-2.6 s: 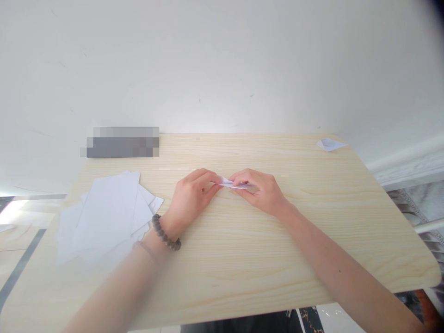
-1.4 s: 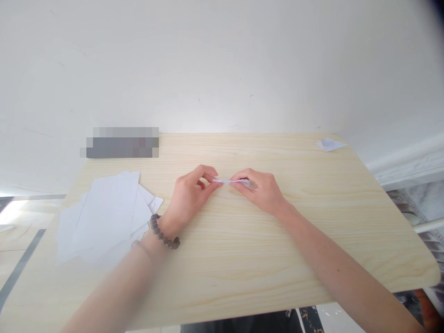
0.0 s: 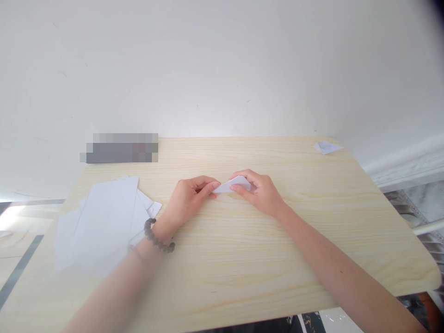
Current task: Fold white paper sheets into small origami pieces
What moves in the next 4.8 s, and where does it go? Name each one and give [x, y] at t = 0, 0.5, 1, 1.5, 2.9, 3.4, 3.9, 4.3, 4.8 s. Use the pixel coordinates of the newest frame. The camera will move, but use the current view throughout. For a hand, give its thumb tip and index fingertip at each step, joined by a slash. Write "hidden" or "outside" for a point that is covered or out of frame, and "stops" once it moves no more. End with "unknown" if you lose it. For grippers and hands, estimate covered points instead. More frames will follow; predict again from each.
folded white origami paper: [233, 184] [236, 185] [229, 178] [229, 181] [227, 180] [227, 178] [227, 176] [227, 179] [226, 185]
left hand: [217, 183]/[219, 188] [222, 190]/[222, 193] [219, 186]/[217, 188] [220, 188]/[220, 193] [217, 184]/[221, 199] [220, 186]/[218, 204] [221, 186]/[218, 193] [218, 188]/[217, 199] [225, 196]/[224, 168]
right hand: [234, 188]/[231, 181] [233, 189]/[230, 182] [243, 175]/[234, 179] [242, 175]/[236, 186] [244, 176]/[239, 185] [242, 176]/[238, 189] [241, 176]/[239, 188] [241, 175]/[238, 185] [238, 179]/[236, 179]

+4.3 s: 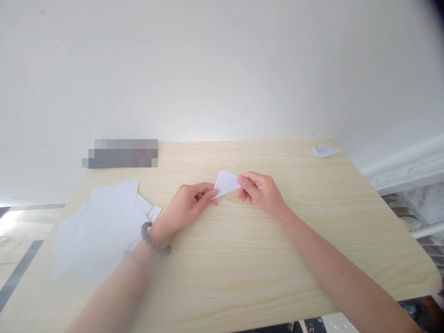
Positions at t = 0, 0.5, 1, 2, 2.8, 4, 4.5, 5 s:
folded white origami paper: [226, 183] [225, 190] [228, 187] [227, 195] [219, 197] [218, 199] [224, 189] [220, 188]
left hand: [217, 192]/[216, 203] [224, 200]/[223, 173] [225, 201]/[222, 182] [220, 183]/[231, 194] [216, 181]/[220, 196] [218, 183]/[220, 189] [222, 188]/[225, 188] [225, 196]/[223, 194]
right hand: [240, 180]/[237, 189] [236, 184]/[235, 183] [232, 199]/[229, 182] [229, 196]/[233, 196] [236, 196]/[227, 196] [229, 197]/[240, 206] [235, 188]/[245, 199] [233, 189]/[243, 200]

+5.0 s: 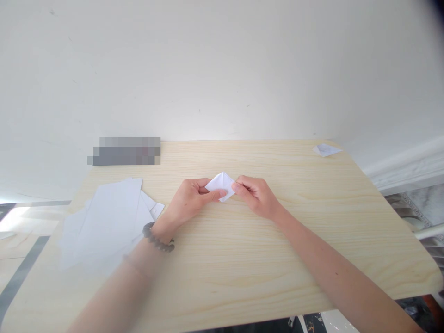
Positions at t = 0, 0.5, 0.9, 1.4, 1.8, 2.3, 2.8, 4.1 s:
folded white origami paper: [222, 185] [223, 181] [222, 184] [228, 197] [232, 202] [229, 200] [228, 197] [225, 188]
left hand: [227, 193]/[225, 192] [226, 193]/[223, 197] [227, 197]/[224, 201] [230, 210]/[224, 216] [225, 196]/[221, 211] [219, 194]/[219, 187] [226, 206]/[221, 200] [222, 209]/[229, 201]
right hand: [235, 186]/[245, 197] [236, 183]/[242, 195] [236, 185]/[248, 196] [235, 188]/[238, 196] [236, 186]/[241, 196] [228, 189]/[231, 189] [238, 197]/[231, 192] [238, 192]/[236, 191]

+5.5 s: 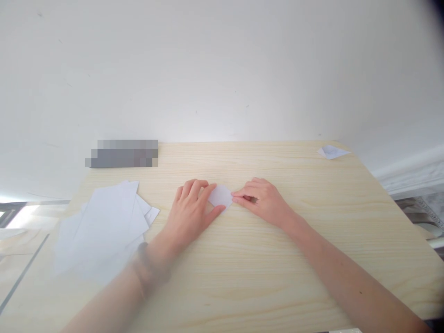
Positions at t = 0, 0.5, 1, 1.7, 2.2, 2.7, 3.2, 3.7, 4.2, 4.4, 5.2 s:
folded white origami paper: [221, 196] [222, 197] [225, 202] [226, 201] [227, 205] [228, 206] [226, 203] [223, 203] [228, 204] [230, 208] [225, 212]
left hand: [222, 206]/[218, 188] [218, 207]/[211, 203] [218, 211]/[223, 200] [217, 208]/[225, 202] [216, 202]/[220, 194] [216, 203]/[223, 199] [218, 203]/[219, 193] [219, 200]/[221, 198] [224, 202]/[223, 193] [227, 205]/[228, 200] [225, 202]/[226, 206]
right hand: [236, 199]/[234, 199] [235, 201]/[235, 200] [236, 206]/[235, 199] [237, 200]/[234, 203] [237, 195]/[241, 201] [235, 195]/[238, 196] [233, 195]/[236, 194] [231, 202]/[232, 200] [235, 201]/[236, 199] [236, 205]/[238, 208] [236, 210]/[245, 218]

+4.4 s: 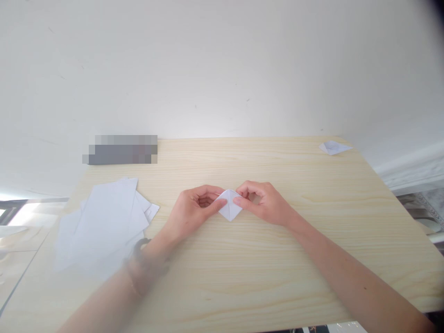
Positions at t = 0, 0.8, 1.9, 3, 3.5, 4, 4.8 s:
folded white origami paper: [230, 204] [226, 209] [229, 207] [227, 215] [227, 212] [225, 209] [227, 220]
left hand: [228, 201]/[229, 197] [226, 198]/[227, 203] [222, 205]/[224, 223] [223, 204]/[216, 219] [225, 202]/[222, 214] [227, 204]/[222, 216] [228, 208]/[227, 215]
right hand: [236, 202]/[239, 205] [237, 206]/[245, 215] [242, 200]/[254, 215] [238, 209]/[251, 217] [238, 206]/[244, 213] [238, 210]/[245, 214] [236, 215]/[244, 222]

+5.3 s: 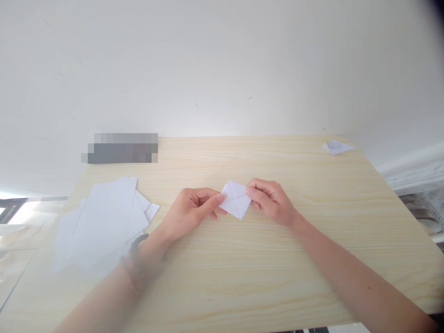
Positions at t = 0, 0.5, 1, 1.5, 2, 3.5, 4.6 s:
folded white origami paper: [235, 199] [228, 210] [229, 204] [225, 201] [230, 193] [227, 204] [231, 202]
left hand: [225, 198]/[229, 207] [225, 201]/[225, 212] [230, 207]/[229, 200] [227, 202]/[227, 202] [216, 188]/[225, 191] [212, 208]/[221, 204] [224, 206]/[228, 201]
right hand: [247, 191]/[254, 205] [239, 204]/[244, 212] [240, 199]/[246, 209] [239, 202]/[242, 203] [247, 194]/[245, 189] [247, 203]/[232, 205] [237, 208]/[232, 207]

